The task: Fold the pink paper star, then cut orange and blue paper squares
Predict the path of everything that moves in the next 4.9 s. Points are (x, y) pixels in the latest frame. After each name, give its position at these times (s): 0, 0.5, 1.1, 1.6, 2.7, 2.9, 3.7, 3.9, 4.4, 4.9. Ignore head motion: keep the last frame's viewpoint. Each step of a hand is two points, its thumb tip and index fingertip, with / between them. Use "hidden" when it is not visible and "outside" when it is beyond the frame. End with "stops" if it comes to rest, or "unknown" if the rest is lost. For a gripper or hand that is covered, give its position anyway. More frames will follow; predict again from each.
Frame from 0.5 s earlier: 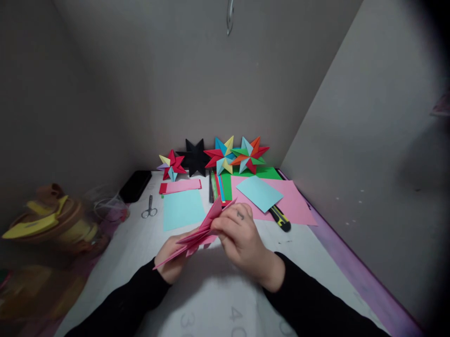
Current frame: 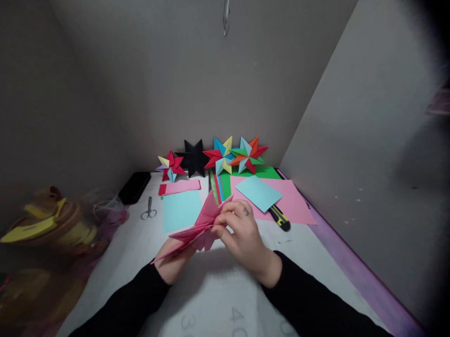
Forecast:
pink origami paper star: (196, 231) (196, 221) (197, 222) (202, 231) (195, 227) (194, 226) (196, 232) (197, 233) (197, 235) (195, 228)
left hand: (204, 239)/(207, 248) (194, 236)/(200, 230) (177, 239)/(196, 221) (197, 248)/(200, 244) (193, 236)/(200, 229) (193, 235)/(199, 229) (196, 237)/(202, 231) (196, 237)/(202, 230) (196, 241)/(202, 225) (194, 233)/(201, 224)
right hand: (214, 224)/(215, 228) (214, 224)/(233, 187) (213, 221)/(208, 214) (221, 225)/(217, 215) (219, 232)/(216, 234) (218, 235)/(211, 238) (220, 223)/(223, 216) (220, 221)/(232, 210) (219, 222)/(231, 220) (213, 232)/(212, 228)

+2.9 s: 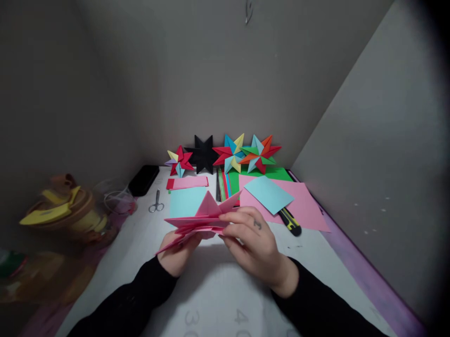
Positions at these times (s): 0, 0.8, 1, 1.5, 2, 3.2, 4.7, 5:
pink origami paper star: (202, 223) (205, 230) (206, 231) (206, 233) (204, 225) (204, 229) (205, 222) (205, 221)
right hand: (228, 235)/(221, 237) (231, 223)/(234, 215) (230, 220)/(244, 210) (229, 222)/(243, 220) (223, 231)/(222, 227) (225, 228)/(224, 229) (228, 208)/(240, 190) (230, 207)/(236, 191)

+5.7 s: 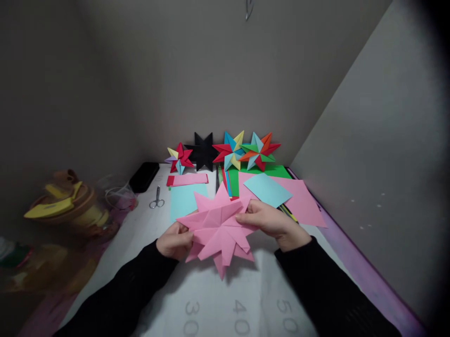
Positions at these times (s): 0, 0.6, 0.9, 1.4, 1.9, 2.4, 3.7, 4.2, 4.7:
pink origami paper star: (219, 227) (216, 229) (207, 219) (217, 222) (214, 223) (209, 216) (209, 219) (210, 223) (210, 217)
right hand: (234, 218)/(233, 220) (231, 221)/(228, 217) (234, 203)/(231, 194) (232, 218)/(233, 221) (231, 222)/(224, 224) (235, 215)/(235, 205) (225, 226)/(211, 228) (222, 219)/(224, 222) (221, 223)/(215, 217)

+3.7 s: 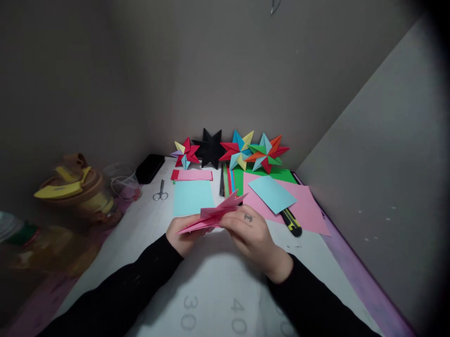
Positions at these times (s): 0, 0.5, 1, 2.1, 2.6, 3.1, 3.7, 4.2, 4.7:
left hand: (210, 225)/(217, 222) (211, 224)/(220, 217) (208, 223)/(216, 215) (213, 230)/(221, 222) (215, 230)/(223, 229) (214, 232)/(223, 231) (214, 235)/(220, 229) (200, 209)/(208, 214) (201, 210)/(212, 208)
right hand: (231, 224)/(217, 225) (229, 217)/(230, 220) (227, 221)/(221, 214) (229, 220)/(223, 218) (226, 225)/(223, 225) (227, 225)/(222, 227) (228, 216)/(231, 223) (231, 206)/(239, 189) (228, 215)/(223, 214)

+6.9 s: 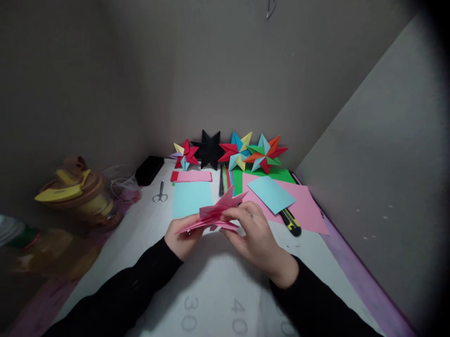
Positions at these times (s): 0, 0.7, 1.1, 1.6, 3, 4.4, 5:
left hand: (208, 224)/(215, 219) (211, 230)/(221, 224) (209, 229)/(219, 225) (210, 228)/(219, 223) (207, 225)/(215, 219) (211, 228)/(220, 232) (215, 233)/(225, 227)
right hand: (227, 225)/(222, 218) (229, 215)/(235, 220) (227, 223)/(223, 225) (229, 227)/(226, 222) (231, 226)/(222, 230) (230, 224)/(223, 222) (228, 229)/(222, 229)

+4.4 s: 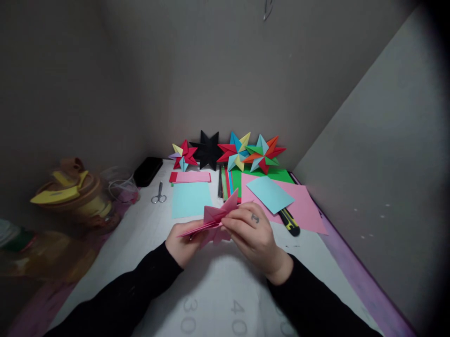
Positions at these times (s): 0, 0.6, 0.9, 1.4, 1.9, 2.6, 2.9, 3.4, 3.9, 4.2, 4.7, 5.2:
pink origami paper star: (214, 221) (215, 224) (216, 220) (218, 222) (208, 211) (221, 209) (219, 226) (213, 211) (210, 215) (210, 216) (211, 215) (214, 218)
left hand: (210, 229)/(218, 233) (214, 233)/(223, 228) (209, 232)/(218, 233) (211, 234)/(216, 225) (196, 208)/(202, 206) (202, 217)/(202, 205) (214, 233)/(218, 226) (207, 227)/(210, 227) (207, 225)/(212, 219) (208, 225)/(212, 218) (207, 224)/(210, 219) (209, 227)/(215, 218)
right hand: (228, 225)/(221, 223) (227, 229)/(221, 229) (227, 219)/(227, 222) (228, 214)/(233, 219) (228, 209)/(227, 195) (235, 212)/(230, 204) (231, 227)/(224, 220) (247, 209)/(243, 202) (236, 227)/(230, 230) (231, 225)/(220, 227) (228, 226)/(217, 227) (228, 215)/(230, 212)

